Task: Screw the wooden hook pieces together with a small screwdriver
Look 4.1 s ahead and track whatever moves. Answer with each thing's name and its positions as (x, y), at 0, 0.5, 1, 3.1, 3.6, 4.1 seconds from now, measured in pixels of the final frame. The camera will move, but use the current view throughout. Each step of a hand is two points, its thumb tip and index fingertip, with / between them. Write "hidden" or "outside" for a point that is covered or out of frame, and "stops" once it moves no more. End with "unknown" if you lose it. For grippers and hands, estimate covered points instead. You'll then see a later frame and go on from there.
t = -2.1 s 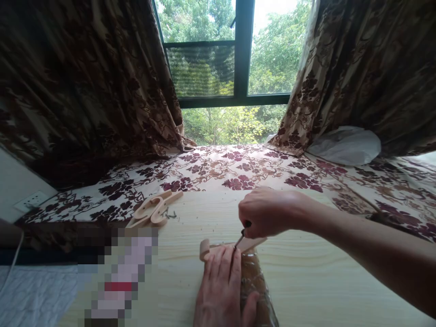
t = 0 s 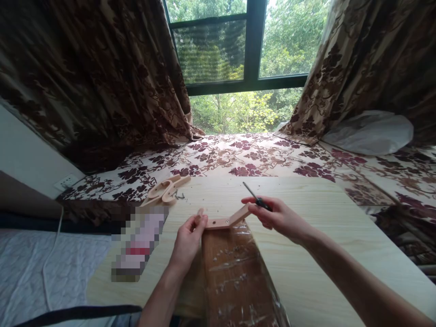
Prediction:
small black-handled screwdriver: (258, 200) (261, 233) (266, 228) hidden hidden (262, 221)
light wooden hook: (221, 223) (214, 219) (212, 214) hidden hidden (227, 238)
brown plastic-wrapped board: (236, 280) (234, 281) (236, 277) hidden hidden (245, 273)
left hand: (208, 218)/(208, 219) (202, 211)/(201, 209) (204, 209)/(204, 207) unknown
right hand: (249, 206)/(243, 206) (249, 233)/(239, 221) (249, 231)/(239, 220) unknown

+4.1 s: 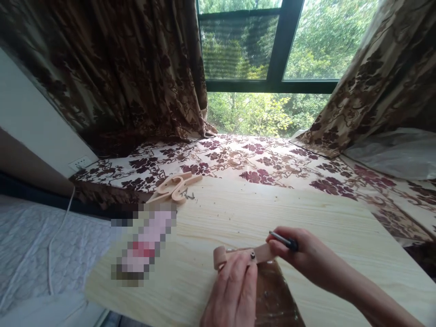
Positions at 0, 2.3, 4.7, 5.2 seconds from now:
small black-handled screwdriver: (286, 241) (254, 248) (257, 227) (256, 229)
light wooden hook: (244, 254) (238, 252) hidden (242, 234)
brown plastic-wrapped board: (264, 302) (267, 290) hidden (263, 269)
left hand: (264, 315)/(264, 277) (245, 273)/(255, 259) unknown
right hand: (271, 245)/(274, 256) (254, 237)/(257, 242) (266, 224)/(258, 224) (259, 222)/(259, 227)

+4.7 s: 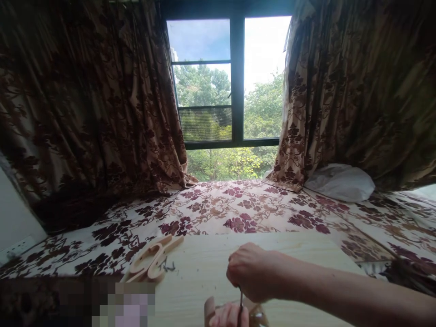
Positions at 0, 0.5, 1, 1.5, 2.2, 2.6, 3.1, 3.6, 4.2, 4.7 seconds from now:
small black-handled screwdriver: (241, 292) (240, 295) (242, 290) (246, 301) (246, 300) (246, 295) (246, 290) (246, 301) (248, 310) hidden
light wooden hook: hidden (233, 307) (234, 305) (239, 319) (239, 317) stops
right hand: (248, 286)/(242, 288) (242, 285)/(244, 292) (250, 284)/(246, 290) (255, 295)/(253, 301) (251, 291)/(249, 297) unknown

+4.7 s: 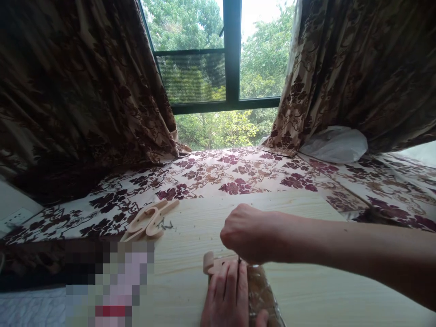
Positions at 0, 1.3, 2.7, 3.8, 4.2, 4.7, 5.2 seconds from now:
small black-handled screwdriver: hidden (239, 254) (241, 246) (240, 249) stops
brown plastic-wrapped board: (255, 302) (255, 307) (256, 310) (256, 308) (257, 308) (258, 312) (259, 311)
left hand: (262, 304)/(244, 266) (267, 308)/(246, 269) (268, 309)/(247, 268) (268, 310)/(247, 267) (269, 312)/(247, 268) (270, 314)/(249, 267) (271, 315)/(249, 267)

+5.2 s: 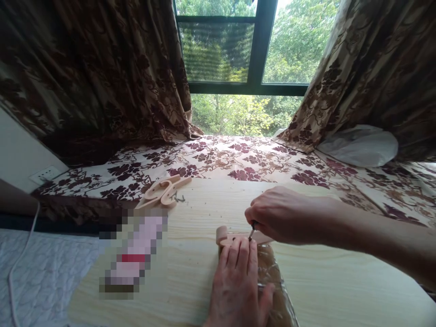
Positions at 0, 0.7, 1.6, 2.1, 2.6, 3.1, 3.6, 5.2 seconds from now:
small black-handled screwdriver: (253, 227) (253, 225) (251, 224) (252, 226) (255, 224) (256, 225) (253, 222) (253, 207)
left hand: (274, 285)/(257, 243) (274, 283)/(255, 243) (261, 279)/(254, 244) (273, 282)/(256, 243) stops
right hand: (264, 221)/(265, 230) (263, 221)/(263, 229) (261, 219)/(260, 226) (263, 220)/(264, 227) (267, 218)/(267, 226) (268, 219)/(268, 228) (264, 219)/(261, 224) (250, 194)/(253, 199)

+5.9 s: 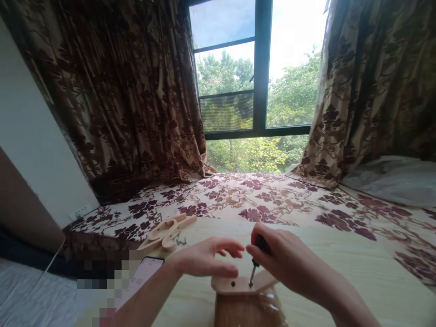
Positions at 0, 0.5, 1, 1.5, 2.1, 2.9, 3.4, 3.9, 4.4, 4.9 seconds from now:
light wooden hook: (242, 285) (245, 283) (249, 284) stops
left hand: (237, 269)/(245, 252) (239, 284)/(238, 291) (241, 279)/(238, 295) (240, 279)/(236, 296) (240, 280)/(234, 296) (241, 282)/(235, 297) stops
right hand: (253, 248)/(257, 251) (247, 248)/(252, 250) (248, 244)/(256, 249) (249, 241)/(257, 247) (245, 248)/(253, 253) (248, 241)/(259, 249) (248, 241)/(257, 249) (247, 240)/(258, 249) (251, 235)/(259, 245) (251, 242)/(259, 250)

